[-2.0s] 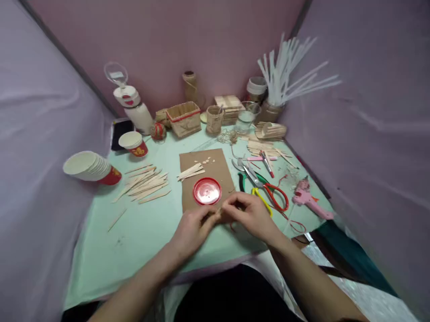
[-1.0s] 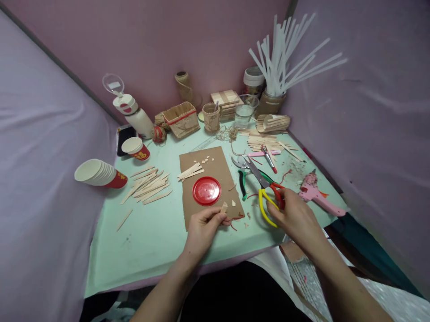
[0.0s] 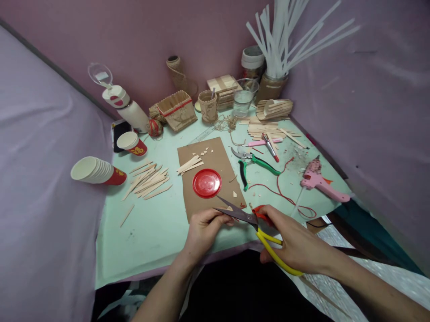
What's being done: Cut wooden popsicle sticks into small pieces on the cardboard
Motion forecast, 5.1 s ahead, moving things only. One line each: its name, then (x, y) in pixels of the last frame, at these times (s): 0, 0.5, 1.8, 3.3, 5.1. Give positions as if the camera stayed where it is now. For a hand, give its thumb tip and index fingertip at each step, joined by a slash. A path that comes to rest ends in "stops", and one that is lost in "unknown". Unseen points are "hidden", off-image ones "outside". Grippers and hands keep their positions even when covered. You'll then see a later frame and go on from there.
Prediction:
scissors with red and yellow handles: (259, 227) (264, 233) (293, 205) (259, 182) hidden
short wooden popsicle stick: (224, 212) (229, 217) (245, 220) hidden hidden
left hand: (228, 215)/(233, 222) (232, 220)/(238, 230) (248, 222)/(249, 226) (156, 178)/(160, 179) (137, 181)/(142, 182)
right hand: (259, 252)/(258, 222) (261, 249)/(267, 234) (276, 210)/(290, 216) (255, 186)/(264, 188) unknown

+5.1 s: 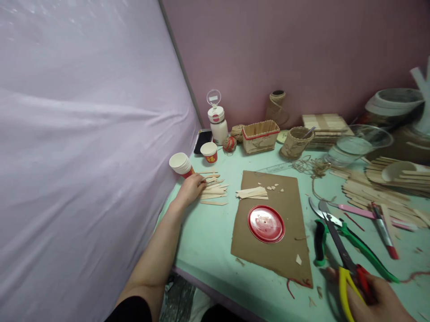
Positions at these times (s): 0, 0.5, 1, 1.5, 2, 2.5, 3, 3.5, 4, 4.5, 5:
scissors with red and yellow handles: hidden hidden (350, 255) (349, 260) (383, 279) stops
short wooden popsicle stick: hidden hidden (210, 191) (228, 208) (262, 230) (269, 246) (272, 247) (272, 250) (274, 253) (284, 262) (294, 271)
long wooden popsicle stick with slanted ends: hidden hidden (223, 188) (242, 209) (282, 235) (291, 242) (288, 245) (276, 236) (276, 240) (286, 247) (296, 254)
left hand: (204, 182)/(207, 184) (208, 182)/(208, 186) (224, 192)/(221, 195) (244, 212)/(241, 214) (282, 238)/(282, 241) (271, 229)/(284, 234) (280, 231)/(290, 235) (282, 230)/(283, 240) (286, 236)/(287, 242) (296, 244)/(296, 234) (298, 266)/(302, 261)

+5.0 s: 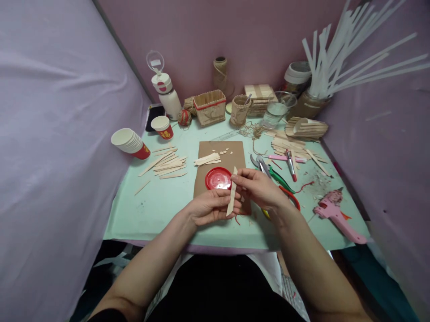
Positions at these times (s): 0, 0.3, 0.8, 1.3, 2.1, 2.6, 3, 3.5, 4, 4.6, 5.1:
scissors with red and yellow handles: (282, 190) (282, 190) (282, 190) (282, 190) (282, 190) (282, 190) (282, 190) (282, 190) (282, 190) (282, 190) (273, 188)
short wooden popsicle stick: (231, 203) (232, 200) (232, 200) (228, 189) (233, 189) (221, 185) (234, 194) (233, 194) (238, 216) (243, 204) (239, 200)
long wooden popsicle stick with slanted ends: (232, 191) (233, 191) (233, 191) (226, 182) (231, 185) (221, 181) (233, 189) (238, 190) (244, 210) (248, 201) (243, 197)
left hand: (233, 198)/(238, 196) (234, 197)/(237, 194) (234, 197)/(237, 195) (226, 187)/(232, 185) (235, 194)/(239, 194) (218, 187)/(224, 182) (239, 202)/(238, 199) (232, 197)/(234, 191) (246, 203)/(246, 208) (251, 206)/(247, 217) (244, 199)/(242, 211)
right hand: (231, 177)/(234, 180) (230, 178)/(229, 170) (229, 178)/(229, 172) (240, 187)/(236, 176) (243, 206)/(232, 205) (248, 199)/(243, 187) (252, 190)/(245, 187) (242, 187)/(246, 198) (248, 199)/(254, 210) (246, 202)/(248, 211) (274, 200)/(280, 200)

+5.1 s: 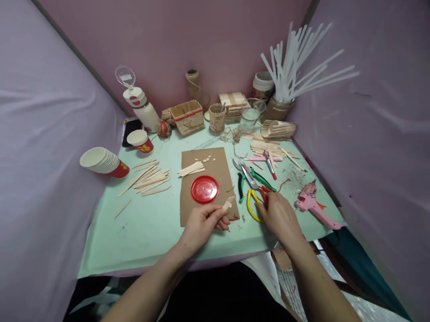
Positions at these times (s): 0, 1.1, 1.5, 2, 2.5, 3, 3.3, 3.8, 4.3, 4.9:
scissors with red and yellow handles: (257, 191) (249, 226) (249, 228) (264, 246) (283, 270) (272, 211) (258, 203) (255, 198) (251, 193) (254, 194)
short wooden popsicle stick: (224, 209) (221, 210) (222, 214) (235, 223) (253, 249) (208, 197) (188, 168) (188, 173) (188, 180) (194, 187)
long wooden popsicle stick with slanted ends: (228, 205) (226, 207) (228, 212) (240, 220) (259, 245) (210, 196) (190, 167) hidden hidden hidden
left hand: (228, 208)/(229, 219) (220, 212)/(226, 220) (221, 216)/(227, 225) (242, 224)/(238, 239) (269, 247)/(260, 255) (211, 196)/(212, 202) (190, 168)/(190, 172) (190, 162)/(194, 164) (190, 170)/(188, 170) (199, 183)/(200, 180)
right hand: (259, 202)/(265, 201) (249, 252)/(247, 220) (249, 253)/(248, 227) (256, 257)/(264, 256) (272, 280)/(280, 293) (260, 217)/(269, 223) (250, 208)/(261, 214) (252, 206)/(257, 205) (252, 201)/(259, 193) (212, 191)/(209, 190)

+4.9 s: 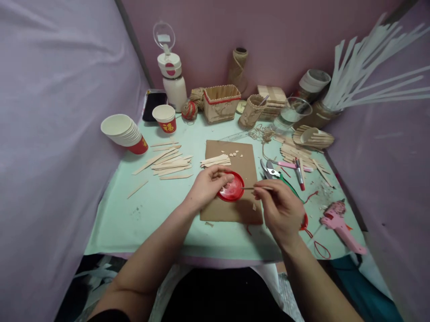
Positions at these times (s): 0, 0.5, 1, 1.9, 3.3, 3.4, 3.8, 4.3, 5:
short wooden popsicle stick: (227, 181) hidden hidden (230, 189) stops
trimmed wooden popsicle stick: hidden hidden hidden hidden (214, 163) (213, 164) (206, 167) (221, 194) (225, 192)
left hand: (234, 177)/(233, 174) (233, 198)/(236, 202) (238, 199)/(236, 199) (231, 195)/(228, 195) (209, 167)/(208, 167) (208, 165)/(209, 167) (203, 168)/(203, 168) (214, 191)/(218, 194) (225, 189)/(225, 187)
right hand: (255, 190)/(251, 189) (247, 198)/(243, 200) (242, 197)/(239, 199) (237, 194)/(233, 192) (232, 194)/(229, 197) stops

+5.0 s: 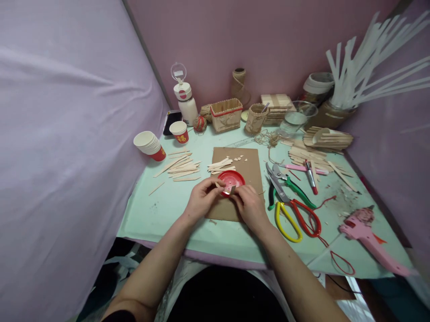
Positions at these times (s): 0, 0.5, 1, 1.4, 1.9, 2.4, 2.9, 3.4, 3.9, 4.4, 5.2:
short wooden popsicle stick: (233, 190) (233, 191) (233, 190) (232, 190) (232, 190) (230, 188) (231, 189) (230, 190) (230, 187) (214, 155) (215, 159)
trimmed wooden popsicle stick: (223, 190) (226, 191) (230, 190) (229, 189) (229, 190) (227, 188) (228, 189) (227, 190) (226, 186) (212, 152) (214, 158)
left hand: (222, 187)/(224, 186) (224, 191)/(231, 189) (230, 191)/(234, 191) (230, 191)/(234, 191) (230, 191)/(233, 191) (230, 192)/(230, 192) (230, 193)/(230, 193) (230, 193)/(231, 194) (229, 189)/(229, 190) (221, 155)/(216, 158) (219, 162)/(215, 160)

